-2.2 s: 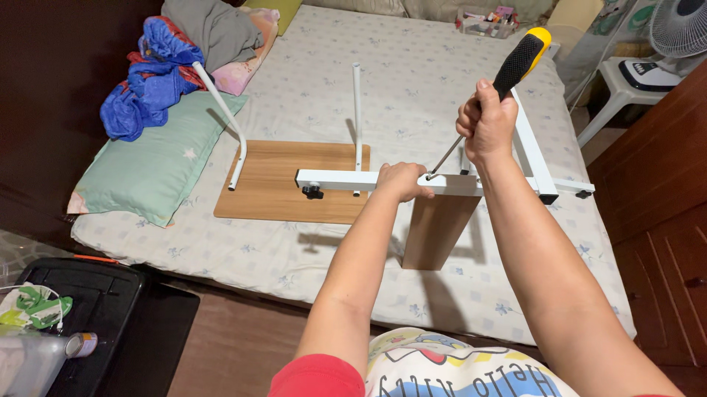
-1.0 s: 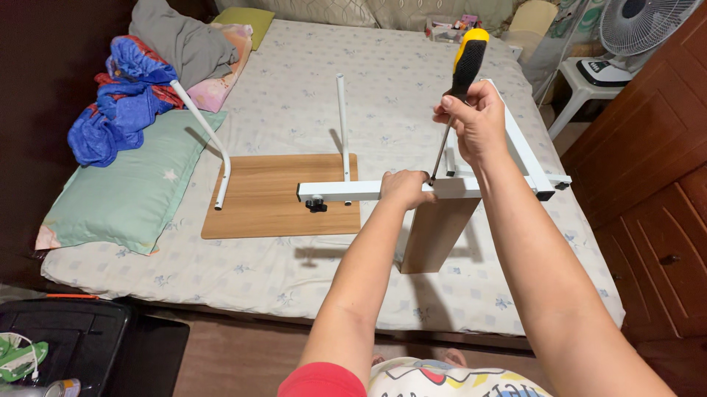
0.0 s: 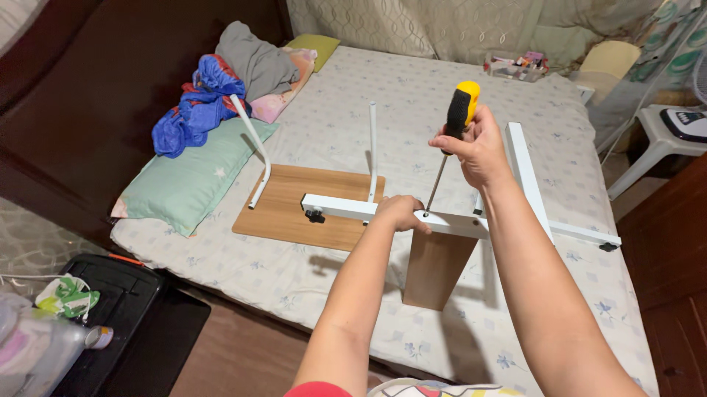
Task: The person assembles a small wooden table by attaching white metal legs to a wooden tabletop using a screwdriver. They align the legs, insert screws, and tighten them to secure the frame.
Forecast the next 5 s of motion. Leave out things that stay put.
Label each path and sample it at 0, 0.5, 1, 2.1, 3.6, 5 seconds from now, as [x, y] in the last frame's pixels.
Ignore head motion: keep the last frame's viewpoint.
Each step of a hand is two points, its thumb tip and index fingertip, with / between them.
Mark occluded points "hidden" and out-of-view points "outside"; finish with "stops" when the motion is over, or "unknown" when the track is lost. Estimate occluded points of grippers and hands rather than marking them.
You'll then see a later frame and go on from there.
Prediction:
yellow and black screwdriver: [451, 141] [449, 136] [445, 149] [434, 144] [439, 148] [421, 155]
right hand: [439, 136]/[456, 109] [475, 109]/[440, 99] [425, 134]/[460, 93] [424, 140]/[461, 85] [436, 136]/[452, 88] [414, 149]/[433, 101]

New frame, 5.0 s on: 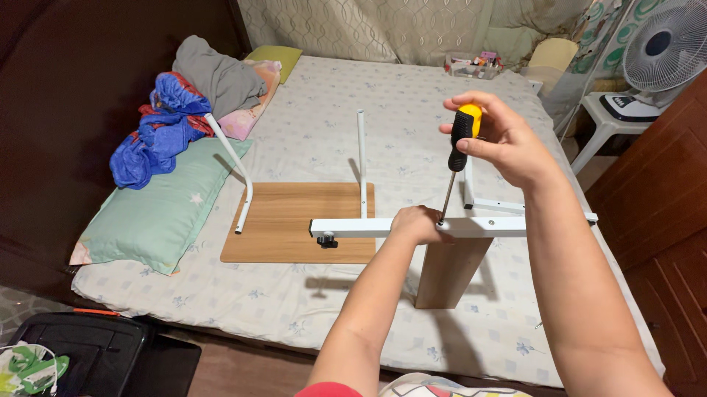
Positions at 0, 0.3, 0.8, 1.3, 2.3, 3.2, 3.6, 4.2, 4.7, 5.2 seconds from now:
right hand: [455, 151]/[461, 101] [434, 135]/[467, 94] [445, 129]/[476, 89] [442, 132]/[481, 93] [442, 139]/[477, 118] [460, 157]/[455, 128] [453, 152]/[457, 123] [456, 159]/[456, 127] [453, 165]/[456, 132] [452, 162]/[461, 128]

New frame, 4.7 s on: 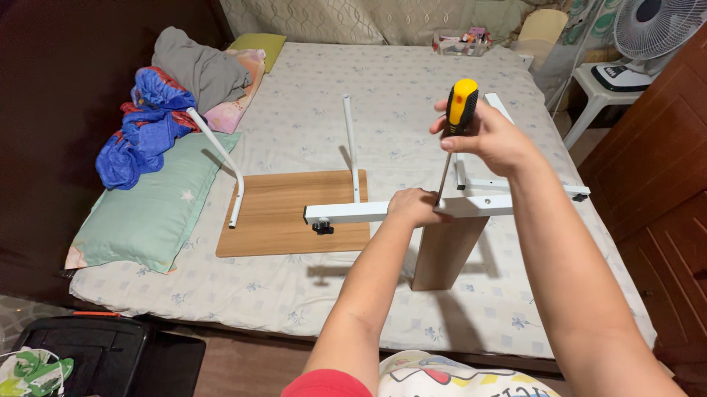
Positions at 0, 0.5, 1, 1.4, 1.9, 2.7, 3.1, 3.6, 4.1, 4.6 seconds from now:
right hand: [444, 144]/[446, 110] [443, 141]/[451, 106] [446, 145]/[445, 111] [434, 138]/[472, 115] [440, 137]/[459, 113] [441, 138]/[456, 115] [441, 137]/[446, 127] [449, 146]/[448, 131] [447, 140]/[458, 132] [468, 123]/[477, 120]

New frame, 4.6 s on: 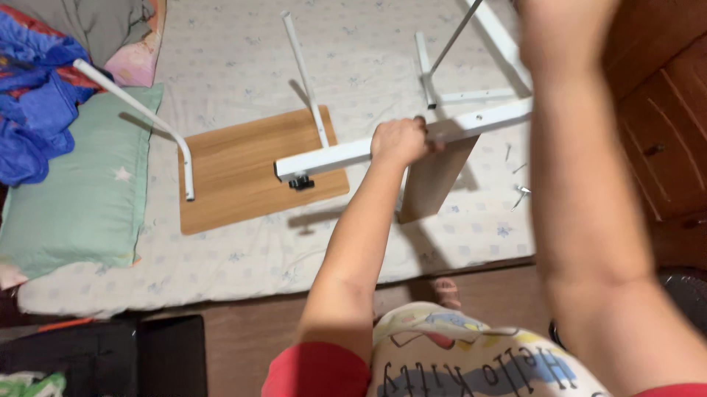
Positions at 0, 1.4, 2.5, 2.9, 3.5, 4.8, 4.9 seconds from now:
yellow and black screwdriver: [462, 28] [519, 117] [508, 165] [480, 171] stops
white L-shaped metal leg with black knob: [447, 129] [419, 116] [438, 105] [425, 109] [362, 134] [338, 186] [344, 201]
narrow wooden panel: [432, 181] [409, 155] [418, 153] [411, 153] [416, 177] [412, 84] [397, 94]
left hand: [441, 148]/[418, 131] [505, 109]/[482, 87] [517, 101]/[497, 85] [500, 108]/[485, 75] [402, 123]/[405, 103] [308, 166]/[299, 165] [306, 185]/[301, 185]
right hand: [471, 9]/[482, 2] [513, 127]/[523, 109] [512, 189]/[505, 157] [511, 119]/[498, 118] [460, 124]/[447, 119] outside [469, 0]/[476, 7]

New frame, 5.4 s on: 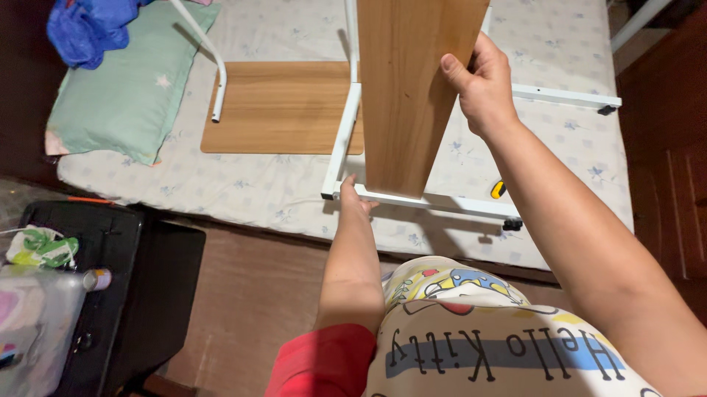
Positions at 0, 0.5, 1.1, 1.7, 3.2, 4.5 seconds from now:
white L-shaped metal leg with black knob: [398, 200] [447, 209] [378, 190] [372, 202] [353, 202] [353, 202]
narrow wooden panel: [414, 83] [445, 91] [381, 123] [368, 150] [336, 160] [336, 160]
white L-shaped metal leg with black knob: [536, 93] [536, 93] [536, 93] [536, 93] [536, 93] [562, 65]
left hand: [353, 175]/[355, 184] [401, 139]/[408, 140] [341, 158]/[344, 157] [346, 188]/[349, 184] [488, 116]/[492, 112] [485, 135]/[483, 142]
right hand: [443, 54]/[444, 36] [467, 68]/[474, 65] [402, 121]/[396, 108] [387, 137]/[379, 127] [508, 119]/[500, 115] [518, 135]/[516, 124]

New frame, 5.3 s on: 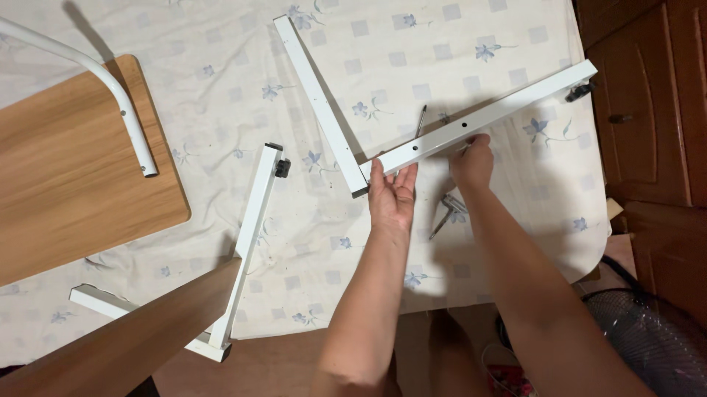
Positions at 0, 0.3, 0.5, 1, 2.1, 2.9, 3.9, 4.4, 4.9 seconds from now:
white L-shaped metal leg with black knob: [453, 132] [457, 126] [454, 132] [397, 160] outside outside outside outside outside
long silver screw: [464, 148] [455, 158] [448, 167] [420, 200] outside outside outside outside outside
left hand: [376, 161]/[385, 156] [386, 158]/[390, 156] [386, 166]/[380, 159] [318, 228]/[308, 203] outside outside outside outside outside
right hand: [458, 154]/[471, 144] [438, 149]/[450, 135] [451, 145]/[448, 145] [422, 185]/[413, 175] outside outside outside outside outside

